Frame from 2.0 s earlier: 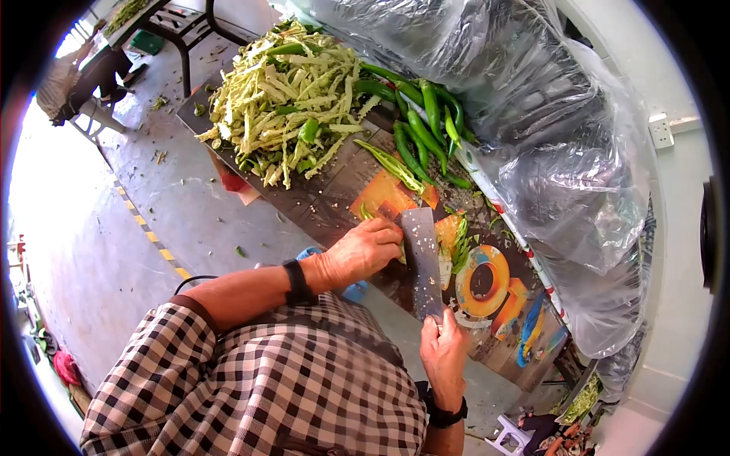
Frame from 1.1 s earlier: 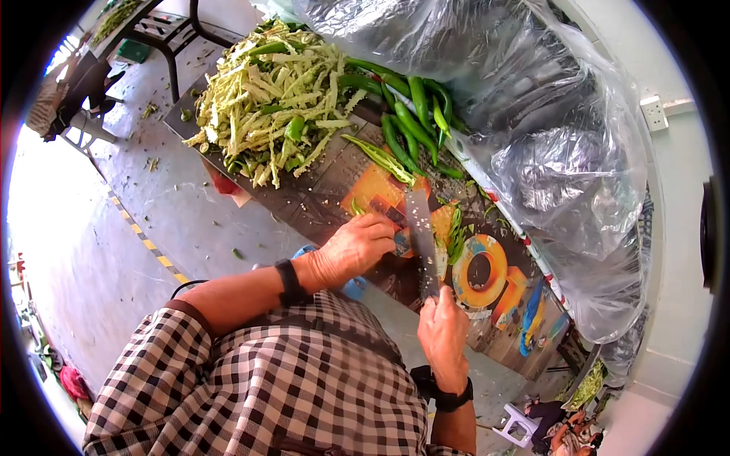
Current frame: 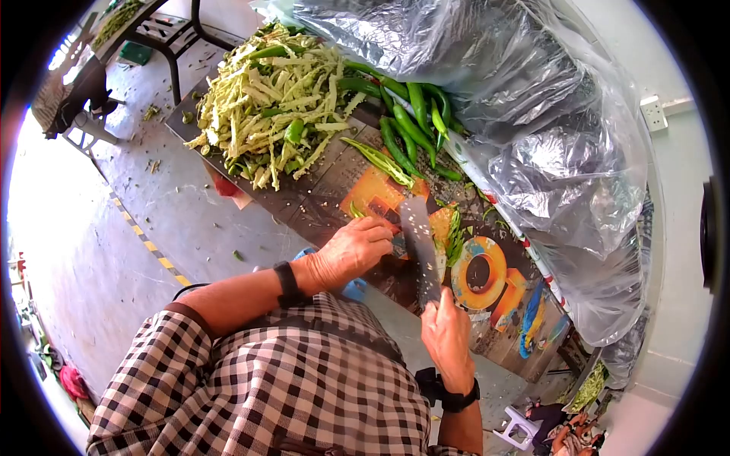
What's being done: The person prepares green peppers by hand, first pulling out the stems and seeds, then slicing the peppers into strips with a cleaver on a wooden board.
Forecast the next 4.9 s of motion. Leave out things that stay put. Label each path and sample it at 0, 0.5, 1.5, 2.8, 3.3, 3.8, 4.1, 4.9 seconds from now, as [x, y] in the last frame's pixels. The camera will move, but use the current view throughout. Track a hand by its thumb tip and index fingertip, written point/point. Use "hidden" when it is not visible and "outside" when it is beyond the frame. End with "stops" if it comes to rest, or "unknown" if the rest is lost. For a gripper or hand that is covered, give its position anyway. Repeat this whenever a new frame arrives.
steel cleaver: [422, 250] [428, 253] [395, 242] [394, 230] [402, 243] [399, 243] [395, 238] [417, 248]
green pepper piece: [360, 214] [385, 242] [383, 239] hidden hidden [378, 237] stops
left hand: [380, 258]/[387, 251] [370, 247]/[385, 238] [371, 245]/[379, 237] stops
right hand: [428, 305]/[435, 295] [432, 307]/[439, 299] [408, 299]/[413, 290] [404, 287]/[413, 275] [410, 299]/[420, 287] [412, 300]/[417, 295] [409, 293]/[416, 283] [420, 304]/[427, 300]

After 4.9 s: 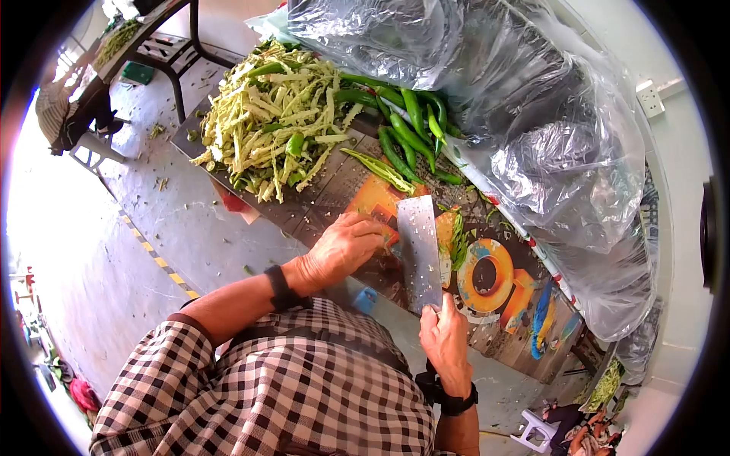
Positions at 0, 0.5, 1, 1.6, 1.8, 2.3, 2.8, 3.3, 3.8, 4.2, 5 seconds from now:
steel cleaver: [420, 253] [399, 244] [388, 234] [412, 235] [396, 235] [395, 225] [382, 217] [394, 244] [424, 268] [400, 256] [429, 267]
green pepper piece: [384, 243] [375, 234] [374, 233] [374, 232] [373, 234] [371, 233] [371, 234] [372, 236] [372, 237] [364, 226] hidden
left hand: [373, 249]/[382, 242] [363, 237]/[369, 229] [362, 235]/[368, 227] [363, 234]/[369, 226] [363, 234]/[368, 227] [362, 232]/[366, 227] [361, 232]/[366, 225] [362, 235]/[367, 228] [362, 235]/[369, 226] [352, 222]/[361, 216] [371, 177]/[383, 162]
right hand: [426, 308]/[433, 304] [415, 303]/[419, 291] [406, 291]/[414, 276] [422, 288]/[430, 281] [412, 291]/[421, 280] [410, 281]/[418, 273] [398, 273]/[408, 261] [410, 297]/[420, 291] [428, 319]/[439, 307] [412, 312]/[415, 308] [431, 321]/[433, 317]

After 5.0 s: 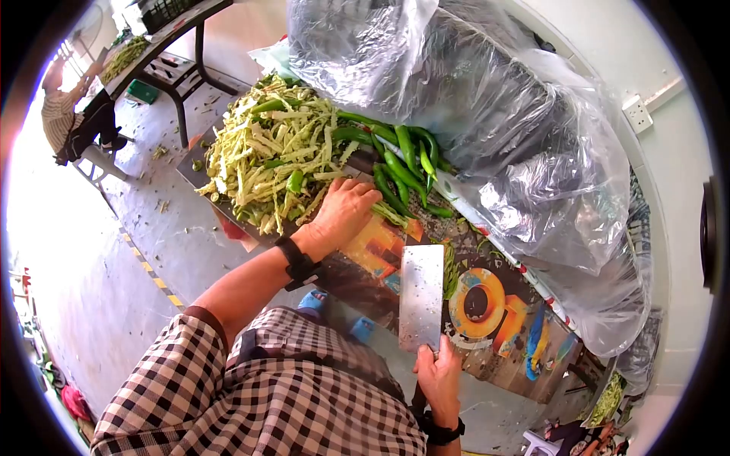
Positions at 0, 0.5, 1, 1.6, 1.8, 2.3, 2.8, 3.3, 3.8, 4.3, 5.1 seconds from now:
steel cleaver: [421, 296] [418, 277] [408, 271] [398, 275] [397, 267] [400, 276] [388, 291] [379, 290] stops
long split green pepper: [383, 210] [362, 228] [367, 235] [360, 249] [362, 254] [354, 256] [347, 257] [343, 251] [350, 239] [359, 234] [344, 243]
left hand: [366, 213]/[377, 198] [354, 239]/[363, 226] [366, 217]/[374, 228] [360, 221]/[361, 231] [361, 225]/[359, 233] [360, 229]/[363, 236] [363, 233]/[362, 237] [362, 229]/[364, 234] [351, 230]/[354, 219] [352, 236]/[350, 233] [267, 132]/[264, 114]
right hand: [424, 348]/[426, 344] [422, 331]/[423, 330] [421, 324]/[418, 321] [412, 322]/[412, 325] [408, 315]/[408, 317] [418, 319]/[416, 311] [416, 330]/[415, 329] [404, 328]/[397, 319] [403, 322]/[394, 313] [399, 320]/[391, 315] [395, 319]/[390, 317]

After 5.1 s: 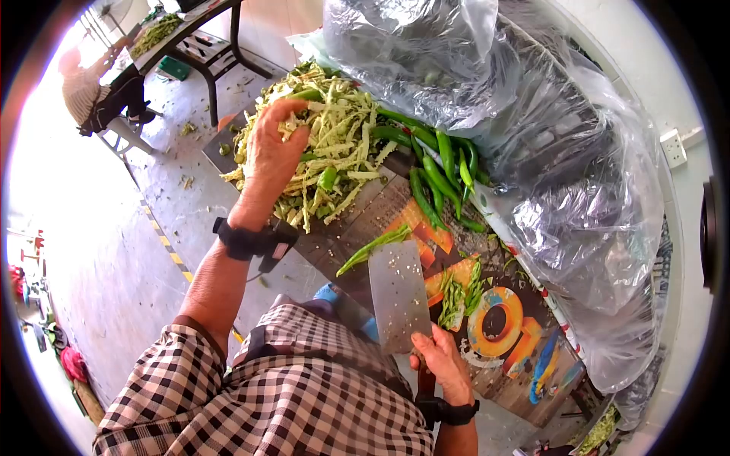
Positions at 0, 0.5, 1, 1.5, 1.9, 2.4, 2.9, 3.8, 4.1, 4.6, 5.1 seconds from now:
steel cleaver: [399, 296] [438, 304] [455, 303] [443, 300] [435, 290] [429, 284] [420, 251] [431, 264] [429, 284] [424, 279] [455, 291]
long split green pepper: [372, 247] [388, 242] [388, 260] [390, 257] [389, 257] [385, 255] [386, 253] [389, 264] [389, 264] [383, 259] [389, 265]
left hand: [302, 124]/[300, 105] [380, 246]/[384, 232] [394, 272]/[407, 263] [391, 289]/[407, 279] [392, 288]/[407, 280] [388, 285]/[405, 276] [391, 286]/[405, 279] [391, 298]/[403, 292] [392, 295]/[402, 288] [388, 296]/[399, 290] [396, 298]/[406, 291]
right hand: [414, 332]/[408, 329] [445, 348]/[441, 351] [455, 348]/[458, 349] [446, 347]/[451, 343] [446, 341]/[448, 332] [441, 334]/[445, 324] [434, 303]/[441, 297] [441, 315]/[448, 308] [437, 337]/[442, 334] [429, 328]/[436, 323] [452, 335]/[462, 328]

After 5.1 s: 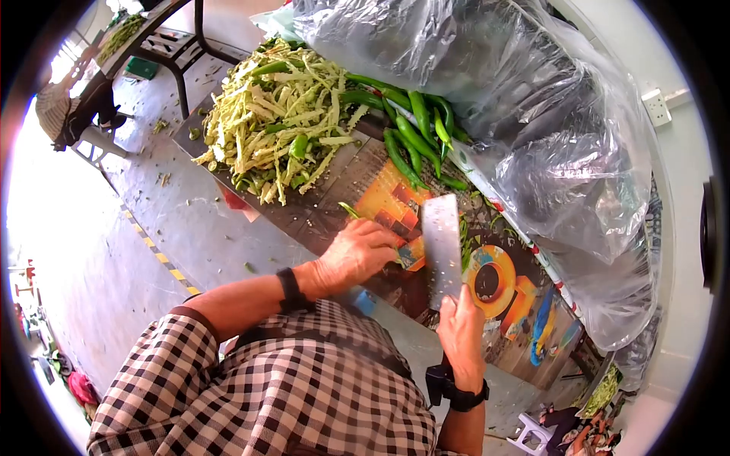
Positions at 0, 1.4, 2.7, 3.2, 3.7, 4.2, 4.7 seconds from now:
steel cleaver: [443, 251] [453, 264] [450, 276] [440, 275] [437, 273] [434, 238] [449, 286]
long split green pepper: [371, 229] [380, 237] [393, 243] [399, 245] stops
left hand: [382, 264]/[391, 255] [394, 270]/[404, 264] [398, 273]/[410, 267] [405, 277]/[417, 269] [403, 269]/[415, 263] stops
right hand: [445, 297]/[453, 290] [455, 310]/[465, 303] [449, 323]/[456, 319] [443, 327]/[447, 329] [441, 324]/[446, 322] [433, 289]/[445, 279] [443, 333]/[452, 329]

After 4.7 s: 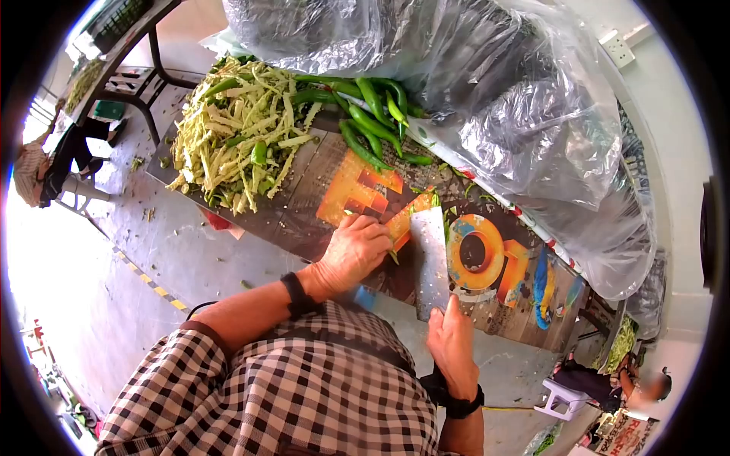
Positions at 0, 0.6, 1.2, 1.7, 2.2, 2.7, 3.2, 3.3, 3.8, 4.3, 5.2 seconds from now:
steel cleaver: [431, 262] [410, 256] [403, 215] [428, 257] [407, 251] [413, 252] [424, 261] [420, 259] [408, 252] [398, 228] [414, 255]
long split green pepper: [372, 231] [371, 230] [368, 227] [371, 230] [368, 227] [370, 228] [385, 240] [385, 240] [382, 239] [383, 239] [389, 243]
right hand: [433, 310]/[443, 304] [421, 308]/[430, 305] [412, 267]/[423, 261] [430, 306]/[438, 305] [416, 303]/[427, 292] [424, 301]/[434, 295] [434, 311]/[441, 310] [432, 311]/[439, 309] [423, 304]/[431, 301] [409, 282]/[419, 274] [427, 308]/[436, 302]

